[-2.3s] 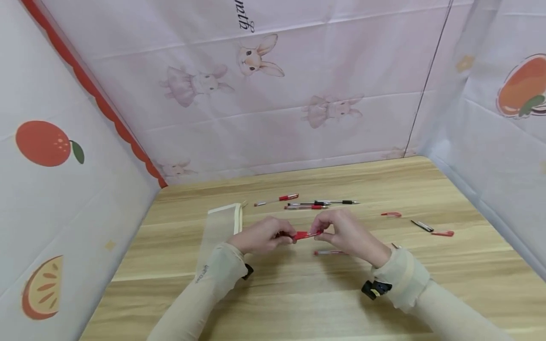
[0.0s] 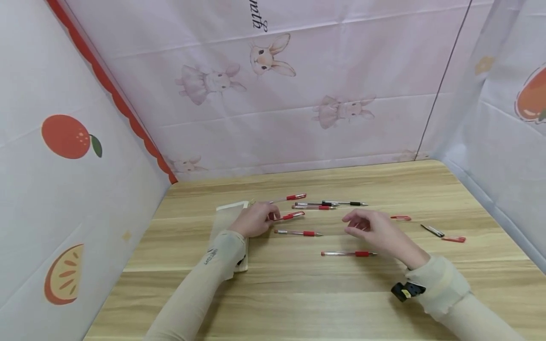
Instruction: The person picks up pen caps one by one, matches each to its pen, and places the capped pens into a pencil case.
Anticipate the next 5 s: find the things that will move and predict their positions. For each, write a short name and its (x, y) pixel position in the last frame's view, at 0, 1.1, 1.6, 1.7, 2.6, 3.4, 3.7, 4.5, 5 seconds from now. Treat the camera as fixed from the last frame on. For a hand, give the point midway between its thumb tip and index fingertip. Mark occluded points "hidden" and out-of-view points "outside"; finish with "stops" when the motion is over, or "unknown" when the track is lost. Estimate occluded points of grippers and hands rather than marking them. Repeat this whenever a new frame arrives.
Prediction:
red gel pen with cap: (284, 218) (285, 219) (295, 217) stops
left hand: (272, 221) (274, 220) (287, 226) (288, 227) (291, 234) (289, 232) (288, 232) (285, 232) (284, 232)
right hand: (341, 226) (359, 221) (369, 217) (371, 217) (396, 208) (402, 209) (399, 212) (396, 220) (396, 222)

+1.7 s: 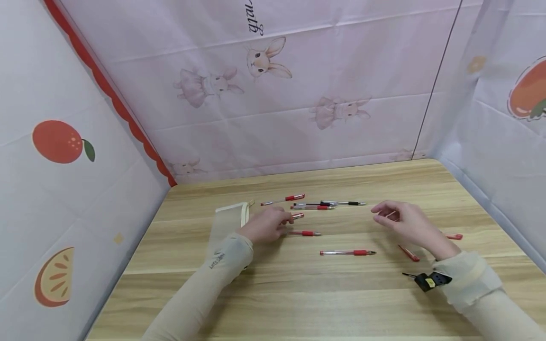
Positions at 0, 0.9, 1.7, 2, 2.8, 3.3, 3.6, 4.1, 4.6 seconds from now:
red pen cap: (397, 216) (397, 216) (397, 216) (398, 215) (397, 216) (397, 216) (397, 215) (387, 214) (375, 213)
right hand: (368, 216) (392, 206) (399, 208) (396, 211) (394, 218) (393, 220) (392, 218) (382, 217) (369, 216)

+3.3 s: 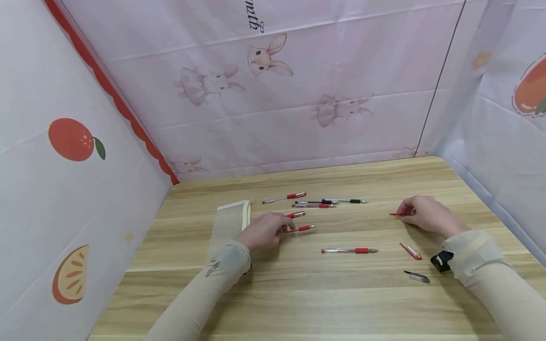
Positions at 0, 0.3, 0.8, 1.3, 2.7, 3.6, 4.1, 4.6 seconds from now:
red-grip gel pen: (297, 230) (296, 228) (297, 228) (299, 225) (306, 224) (312, 225) stops
red pen cap: (399, 214) (399, 213) (388, 212) (376, 212) (347, 216) (339, 221) stops
left hand: (284, 230) (285, 229) (285, 228) (287, 226) (295, 224) (299, 226) (302, 226) (303, 227)
right hand: (395, 219) (394, 216) (383, 215) (371, 215) (343, 219) (336, 223) (332, 224) (330, 225)

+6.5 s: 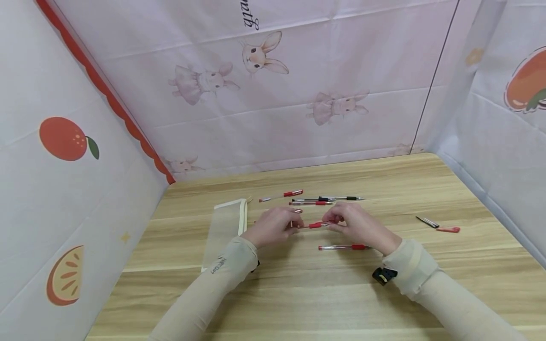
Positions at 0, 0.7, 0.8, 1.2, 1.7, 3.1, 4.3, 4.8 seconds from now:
red-grip gel pen: (306, 227) (294, 225) (293, 224) (290, 226) (292, 228) (298, 232) stops
red pen cap: (325, 224) (313, 220) (311, 220) (308, 224) (310, 226) (316, 228) stops
left hand: (297, 229) (286, 228) (284, 228) (281, 228) (284, 230) (289, 233) (294, 203) (294, 202)
right hand: (322, 225) (334, 221) (337, 221) (347, 220) (354, 220) (365, 217) (401, 209) (422, 207)

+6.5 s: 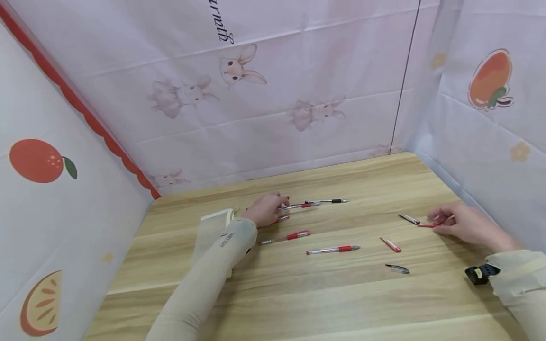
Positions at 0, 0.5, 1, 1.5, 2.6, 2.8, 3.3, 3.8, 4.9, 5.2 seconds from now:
red-grip gel pen: (298, 207) (299, 210) (297, 211) (294, 213) (286, 208) (287, 212) (292, 213) (292, 216) (295, 217) (297, 219)
red pen cap: (429, 225) (428, 225) (426, 223) (423, 214) (388, 205) (380, 206) (364, 211) (355, 214) (336, 216) (334, 217)
left hand: (281, 211) (281, 214) (282, 218) (279, 219) (271, 216) (272, 217) (277, 219) (276, 223) stops
right hand: (426, 225) (425, 225) (422, 225) (421, 218) (384, 207) (377, 208) (363, 212) (355, 215) (338, 216) (334, 218)

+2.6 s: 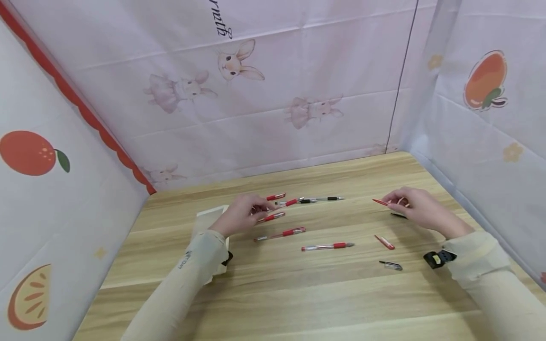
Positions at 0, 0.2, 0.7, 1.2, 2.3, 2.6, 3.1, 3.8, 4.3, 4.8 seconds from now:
red-grip gel pen: (282, 205) (284, 209) (288, 209) (289, 213) (292, 214) (293, 216) (296, 219) stops
red pen cap: (383, 203) (375, 204) (360, 209) (351, 211) (333, 213) (330, 214) (323, 216) (320, 220) stops
left hand: (267, 213) (268, 214) (273, 216) (273, 219) (275, 220) (276, 221) (278, 222) stops
right hand: (380, 205) (373, 206) (359, 210) (351, 213) (334, 213) (331, 215) (326, 217) (318, 222) stops

